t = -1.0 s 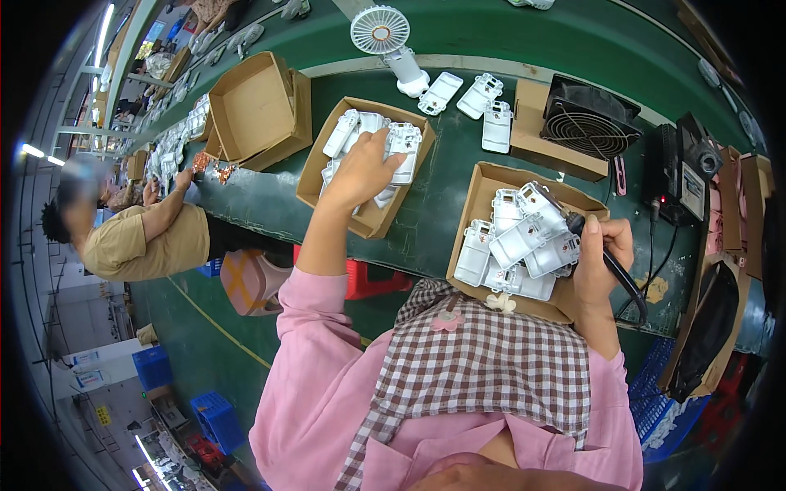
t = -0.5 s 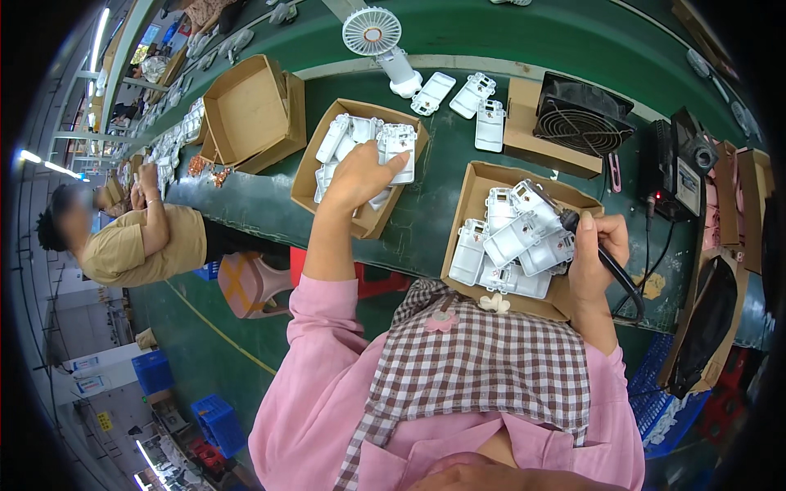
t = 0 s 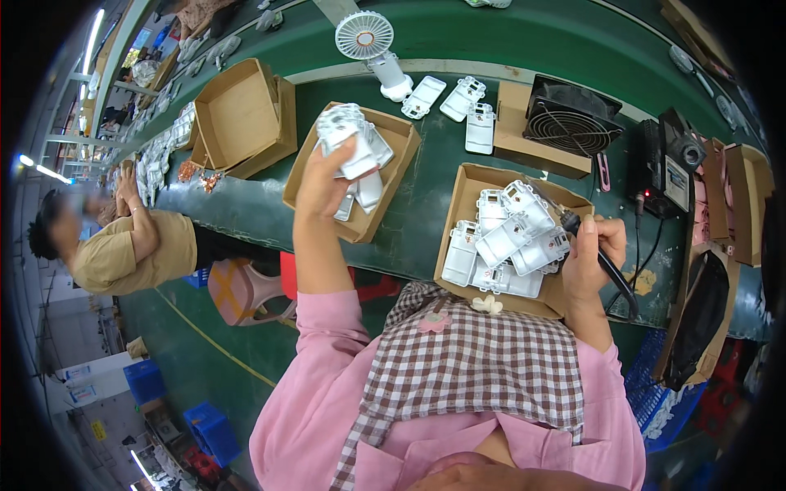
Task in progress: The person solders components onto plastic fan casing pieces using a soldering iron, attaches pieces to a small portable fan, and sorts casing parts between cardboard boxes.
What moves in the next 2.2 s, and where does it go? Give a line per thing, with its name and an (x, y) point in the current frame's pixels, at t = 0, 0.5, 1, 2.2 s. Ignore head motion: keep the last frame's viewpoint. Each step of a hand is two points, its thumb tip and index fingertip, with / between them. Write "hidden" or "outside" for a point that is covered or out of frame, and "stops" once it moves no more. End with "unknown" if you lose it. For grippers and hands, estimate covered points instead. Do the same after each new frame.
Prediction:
black soldering iron: (583, 234) (581, 248) (567, 238) (564, 235)
stack of white plastic casings: (346, 137) (496, 177) stops
left hand: (353, 142)/(354, 129) (512, 195)/(496, 163) stops
right hand: (586, 218)/(589, 232) (580, 241)/(588, 239) (565, 226)/(572, 235) (560, 224)/(568, 234)

